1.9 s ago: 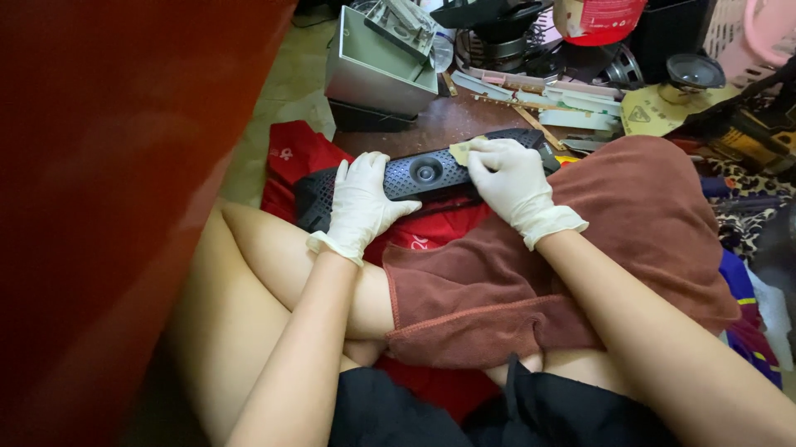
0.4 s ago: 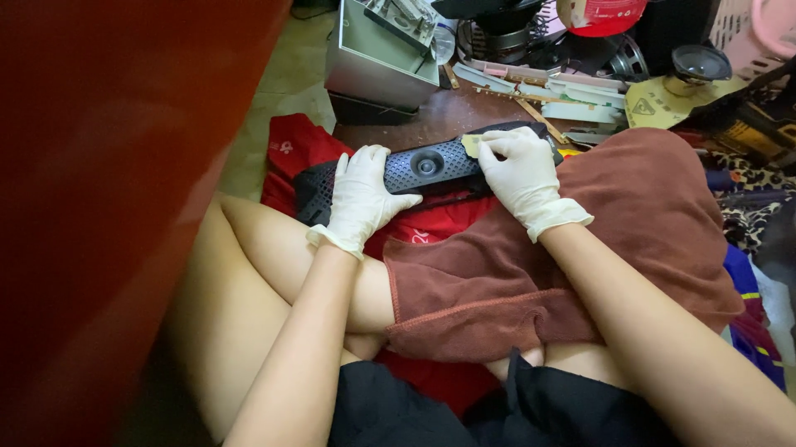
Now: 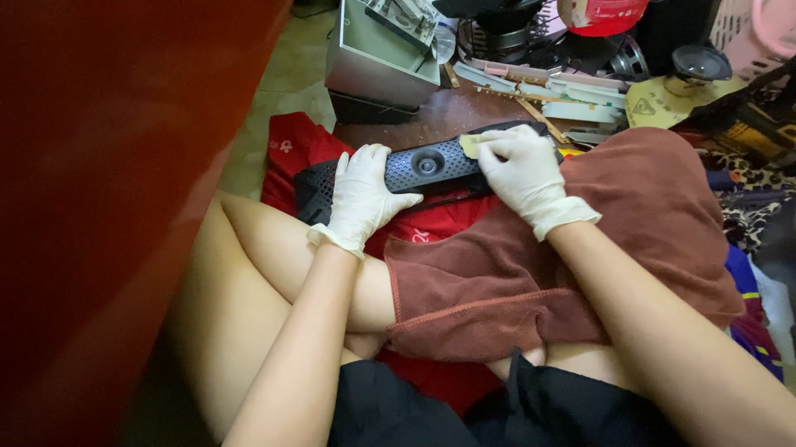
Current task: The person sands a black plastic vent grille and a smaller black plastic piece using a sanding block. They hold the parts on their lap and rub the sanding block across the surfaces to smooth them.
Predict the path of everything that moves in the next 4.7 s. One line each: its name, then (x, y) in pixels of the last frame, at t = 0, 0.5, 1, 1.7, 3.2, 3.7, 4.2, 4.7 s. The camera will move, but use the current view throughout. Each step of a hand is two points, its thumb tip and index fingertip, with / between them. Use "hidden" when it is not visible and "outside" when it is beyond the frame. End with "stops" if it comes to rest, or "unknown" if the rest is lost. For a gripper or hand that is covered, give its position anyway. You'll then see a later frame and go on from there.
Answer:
small yellow sandpaper piece: (471, 145) (483, 142) (486, 146) (482, 146) (476, 142) (478, 142) (470, 136) (485, 127)
right hand: (482, 147)/(476, 154) (494, 141)/(487, 145) (497, 143)/(489, 150) (493, 145)/(485, 149) (478, 151)/(474, 146) (478, 152)/(476, 143) (476, 148)/(470, 138) (484, 146)/(483, 130)

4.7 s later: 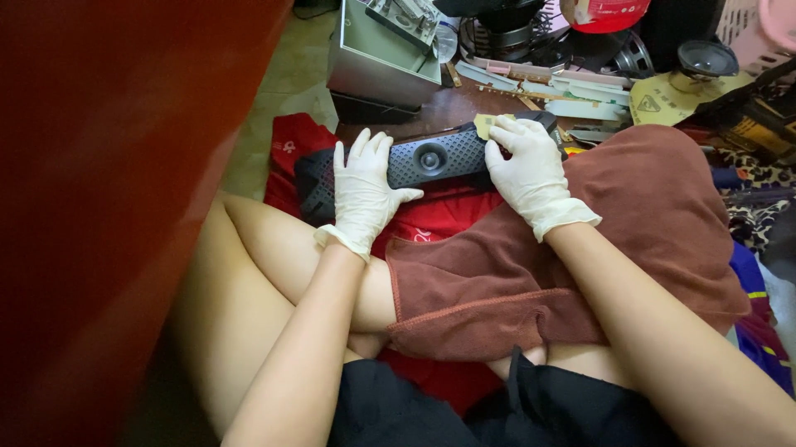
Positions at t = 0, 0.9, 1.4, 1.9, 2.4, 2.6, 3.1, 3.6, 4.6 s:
black plastic vent grille: (430, 159) (399, 154) stops
small yellow sandpaper piece: (488, 125) (496, 126) (494, 128) (503, 125) (507, 124) (512, 123) (515, 141) (528, 136) (509, 148)
left hand: (424, 196)/(390, 137) (416, 179)/(371, 121) (425, 199)/(402, 137) (418, 196)/(403, 136) stops
right hand: (486, 145)/(485, 129) (486, 147)/(492, 126) (486, 150)/(491, 130) (488, 149)/(497, 125) (513, 142)/(515, 132) (517, 143)/(519, 133) (523, 139)/(523, 124) (536, 143)/(540, 116) (518, 150)/(517, 126)

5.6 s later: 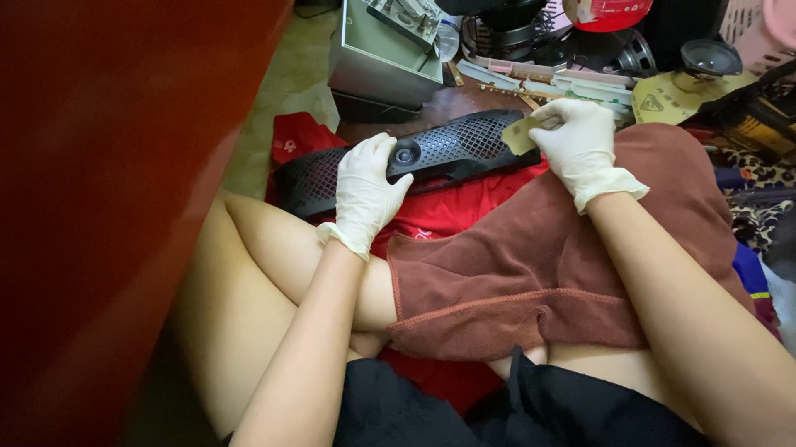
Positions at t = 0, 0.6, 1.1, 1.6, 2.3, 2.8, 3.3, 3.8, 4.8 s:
small yellow sandpaper piece: (520, 135) (511, 140) (515, 135) (519, 131) (507, 142) (504, 147) (498, 152) (497, 159) (493, 158)
right hand: (531, 137)/(532, 117) (523, 139)/(523, 117) (527, 135)/(530, 115) (529, 133)/(532, 117) (521, 145)/(518, 126) (516, 147)/(513, 128) (506, 150)/(506, 130) (505, 156)/(504, 144) (505, 152)/(504, 146)

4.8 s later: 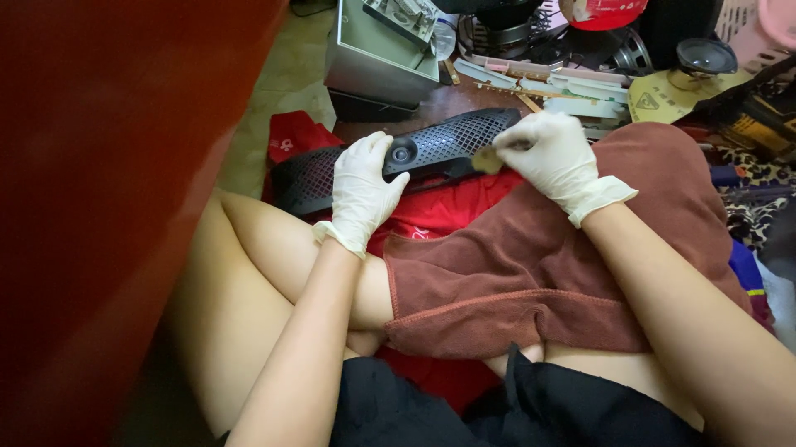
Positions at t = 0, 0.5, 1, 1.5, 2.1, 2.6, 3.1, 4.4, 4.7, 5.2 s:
small yellow sandpaper piece: (488, 159) (482, 165) (481, 171) (481, 166) (477, 166) (478, 168) (473, 175) (465, 177) (499, 135) (489, 134)
right hand: (499, 153)/(499, 148) (491, 161)/(493, 150) (493, 168)/(489, 157) (492, 161)/(491, 152) (487, 162)/(485, 153) (489, 165)/(487, 155) (483, 170)/(482, 162) (481, 175)/(481, 169) (505, 134)/(518, 130) (484, 151)/(484, 138)

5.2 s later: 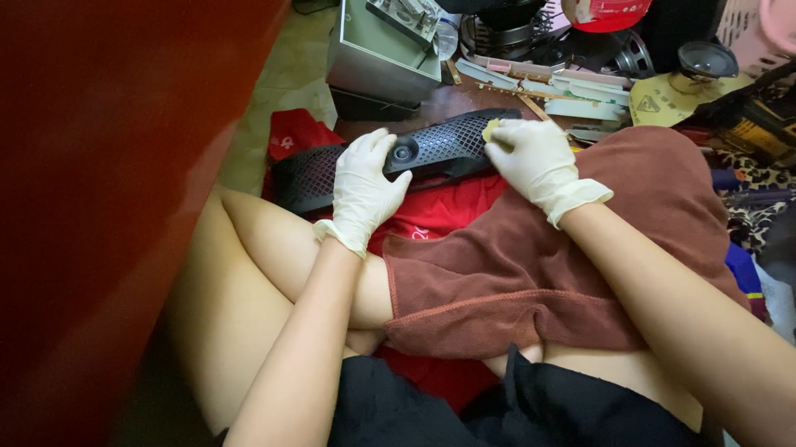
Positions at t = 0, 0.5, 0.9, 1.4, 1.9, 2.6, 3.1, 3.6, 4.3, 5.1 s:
small yellow sandpaper piece: (493, 130) (496, 116) (493, 120) (503, 119) (496, 124) (497, 108) (487, 106) (488, 112) stops
left hand: (409, 179)/(396, 139) (424, 193)/(411, 134) (420, 196)/(408, 141) (417, 196)/(408, 142) (413, 196)/(407, 143) unknown
right hand: (488, 147)/(487, 134) (477, 155)/(495, 101) (478, 153)/(497, 107) (488, 146)/(511, 101) (491, 147)/(494, 115) (487, 133)/(494, 106) (481, 133)/(487, 104) (477, 137)/(487, 112) (481, 137)/(492, 114) (475, 135)/(482, 116)

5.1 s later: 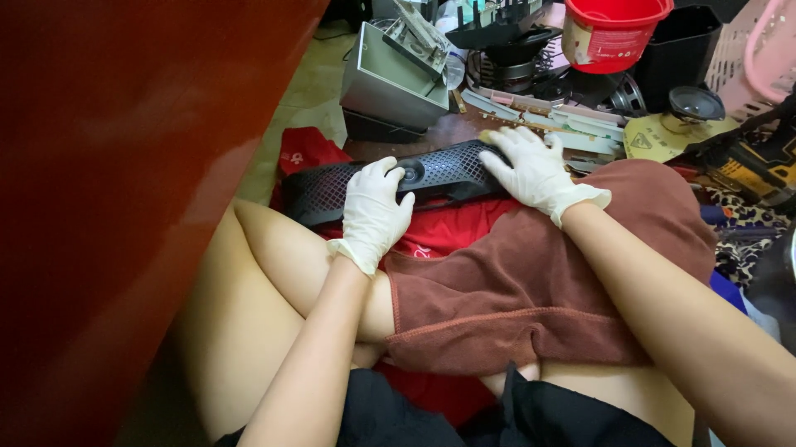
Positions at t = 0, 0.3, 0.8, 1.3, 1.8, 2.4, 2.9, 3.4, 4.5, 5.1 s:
small yellow sandpaper piece: (488, 137) (486, 134) (481, 137) (489, 140) (485, 142) (484, 141) (483, 138) (477, 133) (461, 138) hidden
right hand: (477, 154)/(484, 136) (476, 153)/(486, 134) (475, 153)/(480, 137) (486, 150)/(491, 143) (487, 153)/(487, 144) (479, 158)/(480, 144) (475, 161)/(475, 141) (470, 168)/(473, 138) (465, 142)/(460, 142) (412, 150)/(410, 146)

